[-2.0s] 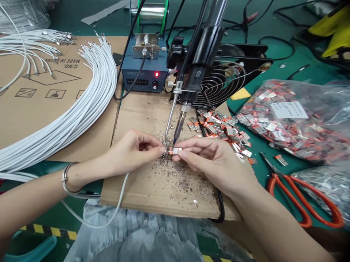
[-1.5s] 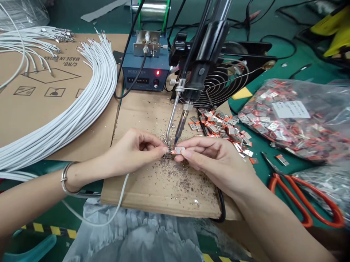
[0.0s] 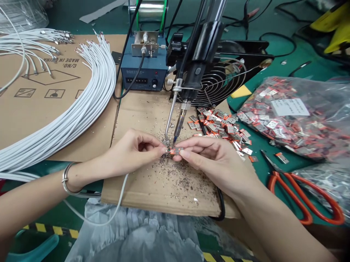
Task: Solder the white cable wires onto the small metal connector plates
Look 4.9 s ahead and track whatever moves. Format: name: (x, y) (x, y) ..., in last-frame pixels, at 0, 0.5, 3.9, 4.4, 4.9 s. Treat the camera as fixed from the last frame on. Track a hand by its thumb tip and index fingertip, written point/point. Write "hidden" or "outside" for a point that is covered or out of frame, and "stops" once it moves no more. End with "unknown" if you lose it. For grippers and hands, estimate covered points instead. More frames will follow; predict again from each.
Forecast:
small bunch of white cables: hidden hidden (31, 108) outside outside
left hand: (167, 151)/(168, 158) (168, 151)/(167, 158) (34, 119)/(40, 122) unknown

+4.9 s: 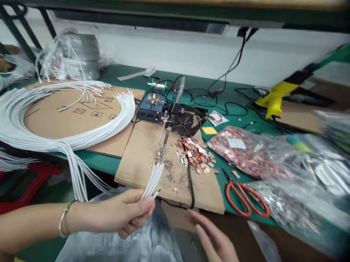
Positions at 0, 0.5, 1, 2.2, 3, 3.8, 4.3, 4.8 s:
small bunch of white cables: (144, 196) (94, 180) (95, 175) stops
orange-handled scissors: (240, 194) (240, 194) (240, 194) hidden (179, 227) (182, 227) (227, 247) (255, 189)
left hand: (157, 195)/(146, 211) (165, 211)/(157, 224) (163, 201)/(159, 211) (159, 195)/(158, 198) (161, 195)/(166, 200) (164, 199)/(170, 203) (160, 205)/(162, 213) (159, 204)/(160, 211)

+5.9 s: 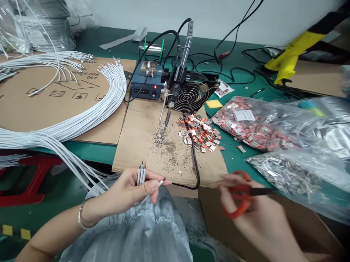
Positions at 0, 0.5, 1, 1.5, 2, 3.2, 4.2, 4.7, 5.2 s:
orange-handled scissors: hidden (187, 211) (185, 209) (305, 196) (242, 160) (185, 215) (181, 211) (293, 214) (236, 193)
left hand: (162, 182)/(166, 188) (161, 185)/(170, 188) (165, 190)/(172, 194) (157, 191)/(158, 200) (164, 189)/(160, 194) (160, 186)/(166, 181) (161, 188)/(169, 188) (155, 189)/(158, 195) (162, 186)/(166, 188)

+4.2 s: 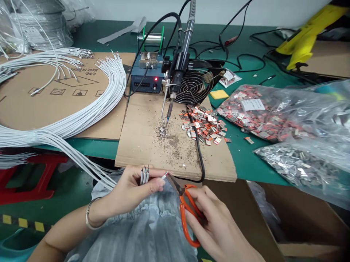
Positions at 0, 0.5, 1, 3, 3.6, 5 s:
orange-handled scissors: (186, 204) (311, 206) (245, 186) (249, 178) (185, 212) hidden
left hand: (165, 181)/(174, 181) (159, 182)/(162, 189) (166, 179)/(170, 181) (161, 181)/(165, 179) (162, 183)/(167, 180) (162, 185)/(166, 190)
right hand: (188, 206)/(183, 199) (283, 190)/(260, 189) (231, 184)/(236, 178) (227, 176)/(240, 170) (184, 214)/(176, 205) unknown

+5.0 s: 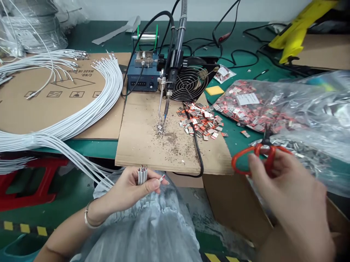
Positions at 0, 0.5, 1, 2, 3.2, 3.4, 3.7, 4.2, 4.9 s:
small bunch of white cables: (87, 167) (87, 165) (88, 166) (88, 168) (87, 165) (88, 166) (90, 166) (92, 164) (88, 151)
left hand: (162, 181)/(166, 186) (164, 176)/(159, 180) (167, 183)/(163, 186) (164, 189)/(161, 201) (168, 190)/(156, 192) (168, 190)/(157, 192) (168, 186)/(159, 191) (165, 177)/(153, 183) (134, 150)/(131, 156)

